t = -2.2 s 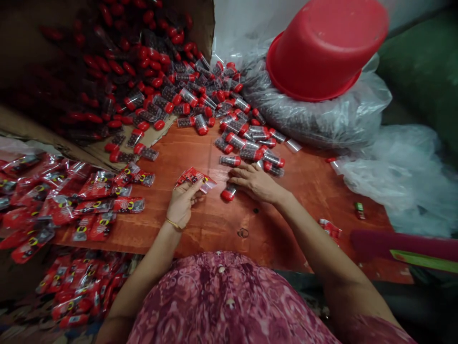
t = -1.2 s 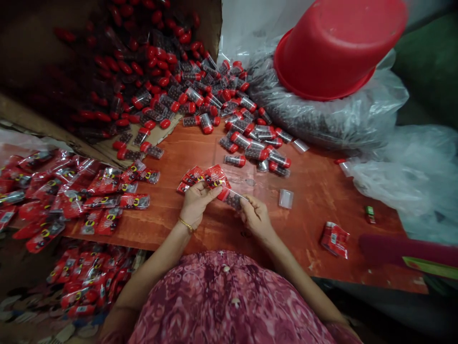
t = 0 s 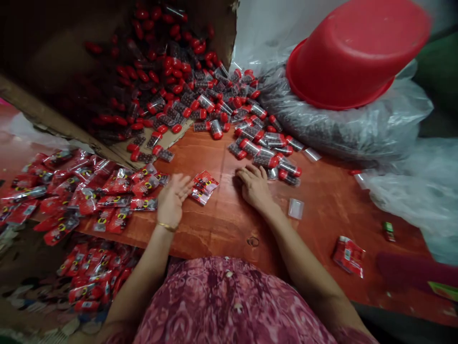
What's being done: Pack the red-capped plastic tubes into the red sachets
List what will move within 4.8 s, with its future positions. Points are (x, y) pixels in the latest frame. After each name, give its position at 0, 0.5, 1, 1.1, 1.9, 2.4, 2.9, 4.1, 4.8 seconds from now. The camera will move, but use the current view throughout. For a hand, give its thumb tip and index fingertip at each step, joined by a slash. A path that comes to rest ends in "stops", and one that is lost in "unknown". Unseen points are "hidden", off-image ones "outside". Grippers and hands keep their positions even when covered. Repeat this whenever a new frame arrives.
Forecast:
red-capped plastic tube: (242, 173) (250, 188) (256, 188) (256, 188) (260, 204) (249, 205) (249, 209) (241, 199) (222, 189)
red sachet: (206, 183) (208, 182) (227, 182) (227, 186) (227, 188) (230, 190) (231, 191) (232, 183) (216, 183)
left hand: (175, 174)/(182, 174) (211, 182)/(212, 182) (229, 188)/(227, 196) (232, 188)/(229, 194) (232, 186)/(229, 195) (232, 190)/(230, 198) (231, 189)/(226, 200) (243, 193)/(240, 194) (226, 191)/(226, 197)
right hand: (244, 178)/(235, 175) (236, 191)/(231, 191) (235, 187)/(237, 201) (237, 189)/(238, 204) (263, 209)/(259, 205) (252, 210)/(249, 210) (251, 212)/(249, 212) (241, 202)/(238, 203) (225, 193)/(231, 199)

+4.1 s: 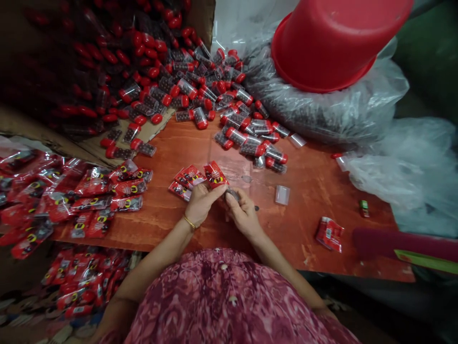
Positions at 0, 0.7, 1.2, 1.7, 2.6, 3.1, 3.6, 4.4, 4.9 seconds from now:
red-capped plastic tube: (228, 191) (207, 183) hidden hidden hidden hidden hidden hidden hidden
red sachet: (216, 177) (200, 178) (66, 206) stops
red-capped plastic tube: hidden hidden (233, 166) (238, 171) (241, 172) (238, 173) (248, 168) (232, 194) (221, 185)
red sachet: hidden hidden (190, 177) (196, 173) (212, 171) (209, 177) (210, 181) (216, 179) (211, 173)
left hand: (228, 186)/(226, 187) (211, 185)/(212, 191) (165, 174)/(166, 170) (197, 175)/(197, 176) (213, 177)/(208, 173) (211, 172)/(208, 178) (211, 174)/(211, 180) (224, 183)/(221, 182) (224, 181)/(221, 181)
right hand: (227, 195)/(225, 196) (210, 187)/(218, 192) (240, 178)/(227, 172) (225, 185)/(218, 183) (218, 174)/(215, 181) (230, 175)/(244, 167) (246, 175)/(245, 176) (231, 201)/(231, 208) (223, 188)/(221, 192)

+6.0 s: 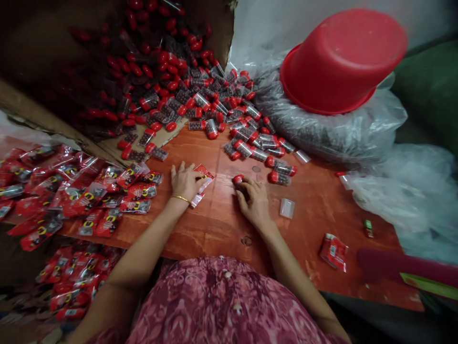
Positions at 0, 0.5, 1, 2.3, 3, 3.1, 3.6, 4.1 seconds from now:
red-capped plastic tube: (241, 184) (243, 183) (243, 183) (242, 202) (232, 196) (233, 195) (228, 188) (219, 187)
red sachet: (204, 176) (217, 179) (218, 185) (222, 184) (222, 183) (222, 183) (219, 177) (212, 181)
left hand: (208, 179)/(205, 177) (215, 177)/(215, 175) (222, 187)/(217, 192) (225, 185)/(223, 190) (235, 194)/(231, 193) (236, 193)/(232, 192) (232, 187)/(229, 189) (224, 188)/(224, 191)
right hand: (238, 191)/(237, 184) (224, 179)/(220, 183) (223, 189)/(224, 202) (242, 204)/(242, 199) (238, 198)/(237, 195) (235, 197)/(235, 195) (236, 196)/(235, 194) (222, 197)/(225, 195)

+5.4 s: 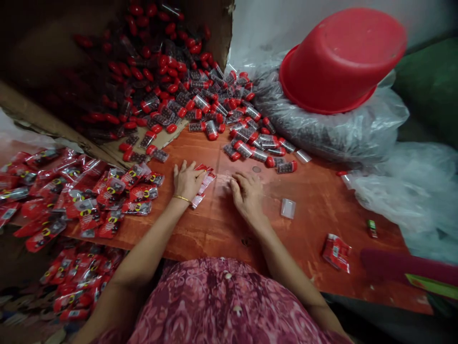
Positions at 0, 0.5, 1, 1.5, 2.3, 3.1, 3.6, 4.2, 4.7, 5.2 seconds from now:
red-capped plastic tube: (240, 183) (247, 181) (247, 181) (247, 181) (249, 183) (240, 206) (236, 202) (229, 187) (225, 184) hidden
red sachet: (205, 175) (205, 174) (206, 166) (212, 170) (215, 179) (217, 185) (221, 184) (218, 177) (214, 177) (111, 200)
left hand: (205, 173)/(206, 173) (204, 175)/(206, 172) (202, 168)/(201, 169) (201, 171)/(199, 166) (214, 175)/(211, 183) (219, 177)/(218, 187) (225, 184)/(223, 185) (230, 182)/(224, 184) (227, 185)/(225, 188) (160, 171)/(170, 172)
right hand: (232, 181)/(230, 177) (218, 175)/(215, 176) (209, 169)/(212, 182) (219, 167)/(225, 181) (250, 180)/(251, 176) (240, 209)/(242, 207) (238, 199)/(240, 201) (233, 190)/(233, 189) (216, 190)/(227, 189) (264, 171)/(265, 166)

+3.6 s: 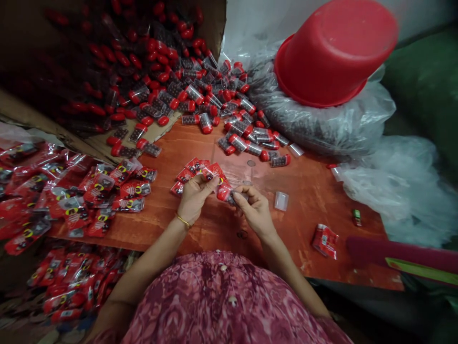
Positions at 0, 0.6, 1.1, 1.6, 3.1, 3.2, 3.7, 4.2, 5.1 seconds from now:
red-capped plastic tube: (231, 196) (224, 181) (220, 178) hidden hidden hidden hidden hidden hidden
red sachet: (216, 178) (213, 172) (209, 172) (98, 198) stops
red-capped plastic tube: (280, 161) (280, 161) (280, 161) (272, 162) (241, 174) (241, 174) (241, 180) (235, 191) (227, 189)
red sachet: hidden hidden hidden (201, 168) (206, 171) (206, 170) (207, 172) (213, 177) (212, 176)
left hand: (221, 178)/(218, 179) (225, 176)/(219, 178) (223, 180)/(220, 183) (152, 165)/(162, 167) (216, 168)/(211, 174) (213, 167)/(208, 174) (209, 165)/(208, 176) (217, 174)/(210, 189) (225, 184)/(220, 185)
right hand: (234, 193)/(235, 195) (229, 184)/(228, 184) (211, 185)/(222, 183) (258, 165)/(260, 160) (214, 168)/(218, 181) (221, 167)/(222, 177) (243, 185)/(238, 182) (238, 192)/(231, 194) (235, 191)/(228, 192)

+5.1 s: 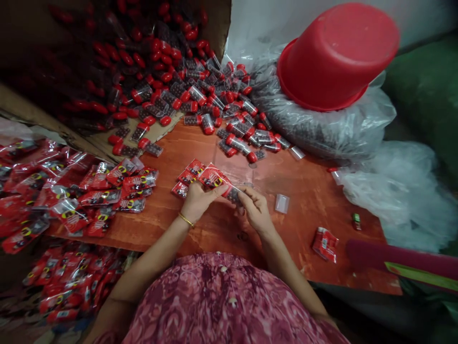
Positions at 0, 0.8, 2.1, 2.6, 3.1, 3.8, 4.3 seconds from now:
red-capped plastic tube: (229, 191) (222, 184) (204, 184) (202, 185) (36, 202) hidden hidden
red sachet: (214, 178) (210, 173) (192, 169) (193, 175) (12, 206) hidden hidden
red-capped plastic tube: (228, 149) (228, 149) (228, 149) (228, 149) (222, 148) (237, 180) (241, 179)
left hand: (227, 185)/(222, 186) (226, 178)/(222, 182) (213, 173)/(216, 179) (202, 178)/(212, 189) (14, 210)/(52, 185) (200, 170)/(200, 170) (199, 169)/(200, 170)
right hand: (237, 193)/(229, 194) (225, 187)/(221, 187) (207, 194)/(210, 191) (203, 193)/(209, 196) (217, 155)/(219, 148) (241, 186)/(235, 184) (224, 185)/(217, 183)

